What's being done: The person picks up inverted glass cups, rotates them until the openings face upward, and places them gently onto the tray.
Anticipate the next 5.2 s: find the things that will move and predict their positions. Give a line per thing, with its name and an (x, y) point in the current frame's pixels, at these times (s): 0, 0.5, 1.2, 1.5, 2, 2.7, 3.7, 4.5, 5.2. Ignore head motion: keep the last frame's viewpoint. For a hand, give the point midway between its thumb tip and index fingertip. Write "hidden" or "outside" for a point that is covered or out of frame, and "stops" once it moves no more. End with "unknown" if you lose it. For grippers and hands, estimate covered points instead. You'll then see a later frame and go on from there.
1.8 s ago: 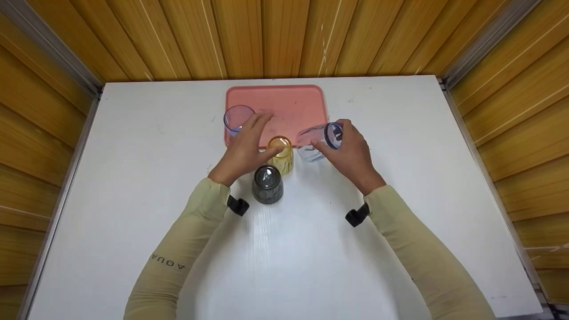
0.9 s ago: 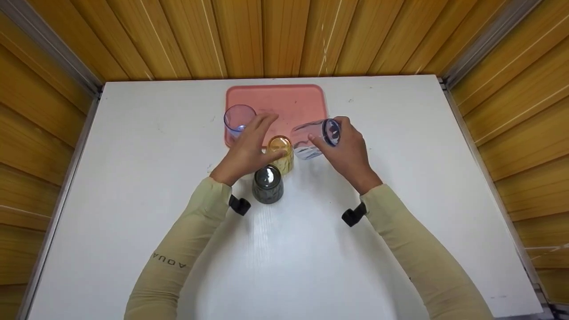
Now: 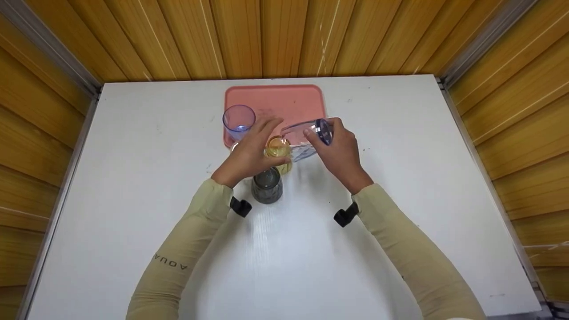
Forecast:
pale blue clear glass cup: (307, 139) (301, 139) (301, 139) (298, 139) (297, 145) (297, 152) (295, 157) (295, 154) (296, 152)
left hand: (293, 143) (296, 144) (297, 145) (295, 145) (295, 151) (296, 157) (297, 162) (300, 150) (301, 153)
right hand: (318, 130) (316, 128) (314, 128) (312, 128) (307, 131) (303, 150) (300, 161) (302, 158) (303, 157)

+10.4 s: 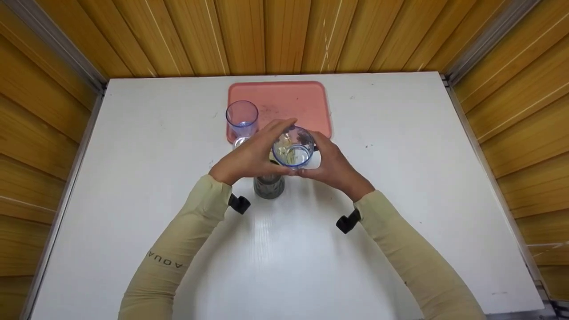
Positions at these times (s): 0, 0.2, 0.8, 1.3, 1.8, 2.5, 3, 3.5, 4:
pale blue clear glass cup: (294, 148) (293, 150) (295, 151) (296, 151) (295, 150) (291, 148) (286, 143) (281, 138) (278, 129)

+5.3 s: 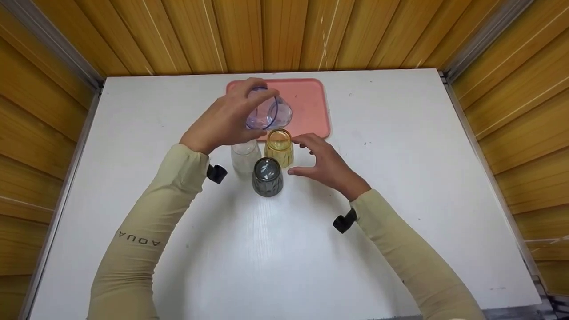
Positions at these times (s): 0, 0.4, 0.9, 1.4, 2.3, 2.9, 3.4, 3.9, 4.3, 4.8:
pale blue clear glass cup: (269, 111) (266, 106) (261, 101) (259, 99) (255, 95) (253, 94) (250, 93) (250, 91) (252, 88) (253, 85)
left hand: (277, 119) (277, 114) (272, 107) (268, 105) (263, 99) (262, 98) (259, 95) (258, 93) (259, 88) (262, 87)
right hand: (292, 159) (290, 160) (285, 164) (280, 166) (271, 169) (268, 174) (265, 175) stops

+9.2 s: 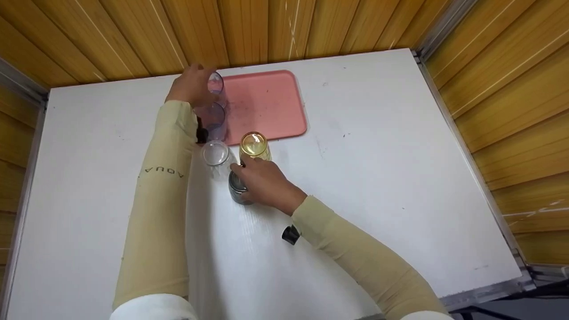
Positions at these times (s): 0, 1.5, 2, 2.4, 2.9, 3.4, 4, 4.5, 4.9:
left hand: (223, 86) (224, 82) (225, 81) (225, 82) (228, 85) (231, 89) (246, 89) (248, 93) (247, 97)

